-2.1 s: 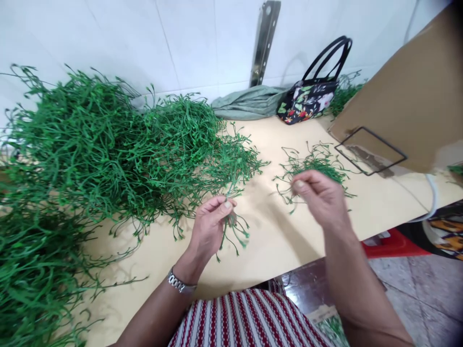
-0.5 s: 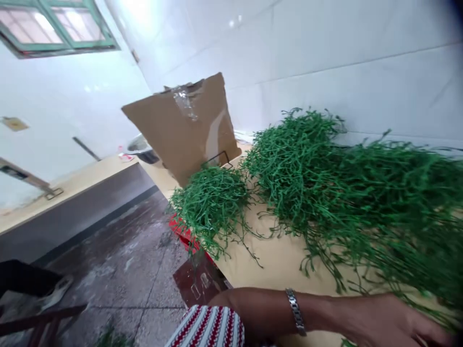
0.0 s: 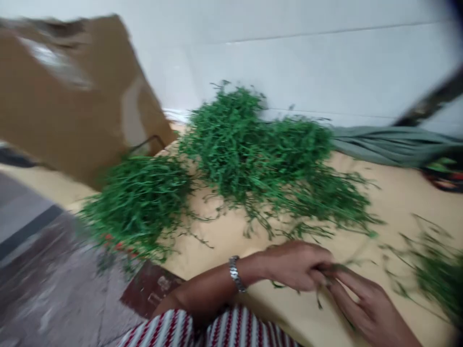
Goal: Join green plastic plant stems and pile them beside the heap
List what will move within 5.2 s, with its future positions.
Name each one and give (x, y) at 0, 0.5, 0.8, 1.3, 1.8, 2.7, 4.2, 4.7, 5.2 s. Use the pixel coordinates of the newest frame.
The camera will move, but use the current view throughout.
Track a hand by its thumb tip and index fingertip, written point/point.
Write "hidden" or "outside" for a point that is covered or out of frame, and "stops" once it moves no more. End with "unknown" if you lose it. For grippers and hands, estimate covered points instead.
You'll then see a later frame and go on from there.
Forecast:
branched green plastic stem: (329, 272) (336, 262) (333, 259) (344, 268) (341, 260) (349, 278) (353, 265) (383, 252) (378, 238)
left hand: (317, 278)/(317, 275) (338, 266)/(331, 261) (332, 261)/(322, 269) (346, 277)/(333, 275) (344, 269)/(340, 272) (341, 279)/(335, 287) (380, 272)/(357, 265) (389, 265)/(371, 266) (381, 241)/(383, 246)
right hand: (325, 284)/(320, 283) (347, 273)/(336, 273) (343, 272)/(335, 277) (347, 273)/(339, 278) (344, 278)/(345, 280) (355, 298)/(363, 321) (360, 278)/(366, 289) (432, 297)/(418, 297) (441, 277)/(419, 258)

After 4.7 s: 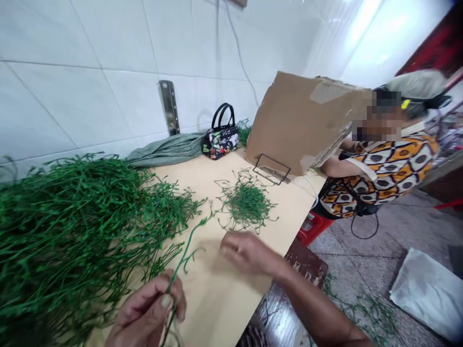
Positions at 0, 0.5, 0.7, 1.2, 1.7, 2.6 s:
branched green plastic stem: (176, 275) (162, 272) (165, 280) (188, 272) (182, 298) (183, 306)
left hand: (178, 289)/(177, 296) (166, 272)/(167, 275) (165, 276)/(166, 280) (183, 309)/(191, 312) (174, 296)/(184, 302) (176, 301)/(186, 295)
right hand: (229, 248)/(228, 253) (218, 240)/(210, 235) (178, 294)/(171, 290) (195, 275)/(189, 279) (189, 299)/(190, 300) (244, 213)/(240, 210)

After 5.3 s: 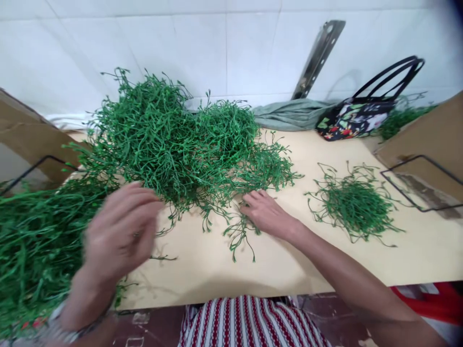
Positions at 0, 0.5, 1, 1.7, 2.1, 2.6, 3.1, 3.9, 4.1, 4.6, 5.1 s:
bunch of green plastic stems: (242, 224) (314, 212) (310, 227) (336, 226) (338, 224) (307, 249) (300, 234) (304, 230) (285, 229) (293, 234) (317, 229)
tangled clump of green plastic stems: (264, 168) (264, 168) (270, 164) (276, 162) (277, 164) (280, 169) (280, 169) (275, 176) (278, 174) (263, 157) (249, 142)
left hand: (176, 217)/(188, 213) (243, 200)/(249, 193) (274, 196)/(290, 189) (263, 167)/(271, 153) (260, 166)/(267, 153) (289, 211)/(292, 217) (291, 203)/(296, 211) (281, 184)/(284, 176) (286, 196)/(281, 188) (258, 137)/(256, 144) (250, 121)/(245, 128)
right hand: (249, 210)/(244, 212) (295, 197)/(291, 193) (298, 211)/(292, 208) (336, 215)/(335, 210) (340, 225)/(348, 218) (318, 234)/(315, 225) (301, 220)/(303, 227) (309, 225)/(310, 237) (293, 230)/(291, 240) (304, 238)/(309, 256) (329, 243)/(321, 245)

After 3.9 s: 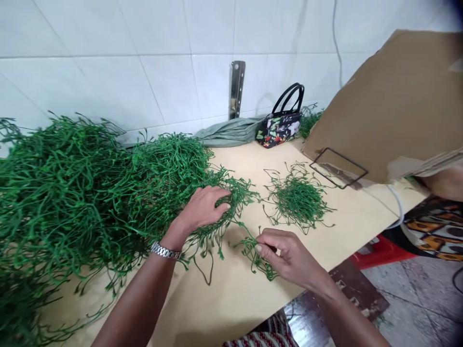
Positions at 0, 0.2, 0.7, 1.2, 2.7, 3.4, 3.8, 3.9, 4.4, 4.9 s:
bunch of green plastic stems: (257, 253) (242, 256) (247, 262) (269, 247) (304, 256) (324, 210) (306, 285) outside (248, 232) (217, 252)
tangled clump of green plastic stems: (226, 200) (230, 195) (211, 183) (193, 172) (184, 163) hidden hidden hidden hidden hidden
left hand: (231, 207)/(233, 197) (241, 215)/(236, 208) (200, 166)/(200, 173) (187, 153)/(182, 161) (172, 170)/(178, 162) (212, 249)/(241, 233) (236, 207)/(247, 201) (223, 194)/(230, 187) (256, 228)/(258, 219) (209, 258)/(215, 257)
right hand: (258, 246)/(263, 258) (248, 255)/(250, 265) (256, 265)/(265, 282) (278, 259)/(274, 263) (322, 261)/(319, 252) (364, 212)/(348, 202) (387, 332)/(351, 334) outside (270, 245)/(265, 251) (277, 239)/(271, 237)

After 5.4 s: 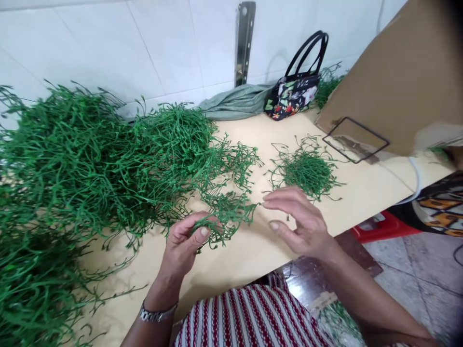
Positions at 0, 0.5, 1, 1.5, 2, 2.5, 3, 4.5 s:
bunch of green plastic stems: (224, 217) (210, 225) (242, 260) stops
branched green plastic stem: hidden hidden (210, 237) (223, 231) (228, 227) (239, 236) (239, 224) (241, 221)
left hand: (209, 230)/(215, 221) (191, 252)/(197, 218) (208, 239)/(213, 233) (220, 234)/(224, 234) (225, 229)/(228, 238) (241, 231)/(231, 247) (235, 220)/(235, 217) (239, 221)/(244, 231)
right hand: (267, 220)/(260, 205) (234, 237)/(228, 229) (216, 238)/(210, 233) (228, 229)/(226, 232) (232, 229)/(225, 229) (243, 236)/(245, 245) (289, 176)/(287, 169) (247, 216)/(246, 217)

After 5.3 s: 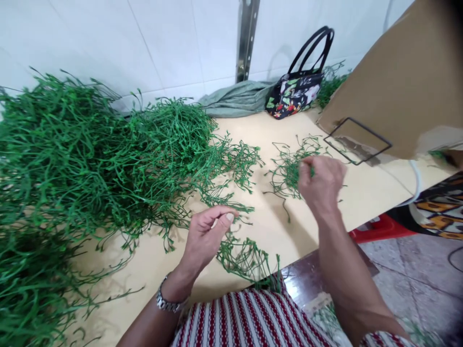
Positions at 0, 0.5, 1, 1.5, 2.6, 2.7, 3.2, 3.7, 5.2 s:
branched green plastic stem: (236, 220) (231, 215) (237, 222) (242, 237) (237, 223) (238, 226) (238, 223) (236, 224) (231, 220)
left hand: (234, 217)/(238, 220) (233, 214)/(233, 214) (235, 223)/(241, 221) (248, 238)/(231, 255) (237, 222)/(238, 223) (236, 223)/(238, 227) (234, 224)/(235, 229) (229, 227)/(231, 230) (230, 215)/(228, 228)
right hand: (306, 167)/(300, 168) (249, 206)/(243, 194) (242, 221)/(242, 227) (244, 237)/(250, 248) (237, 225)/(239, 225) (239, 226)/(240, 227) (243, 227)/(243, 228) (244, 229)/(240, 222) (268, 205)/(261, 207)

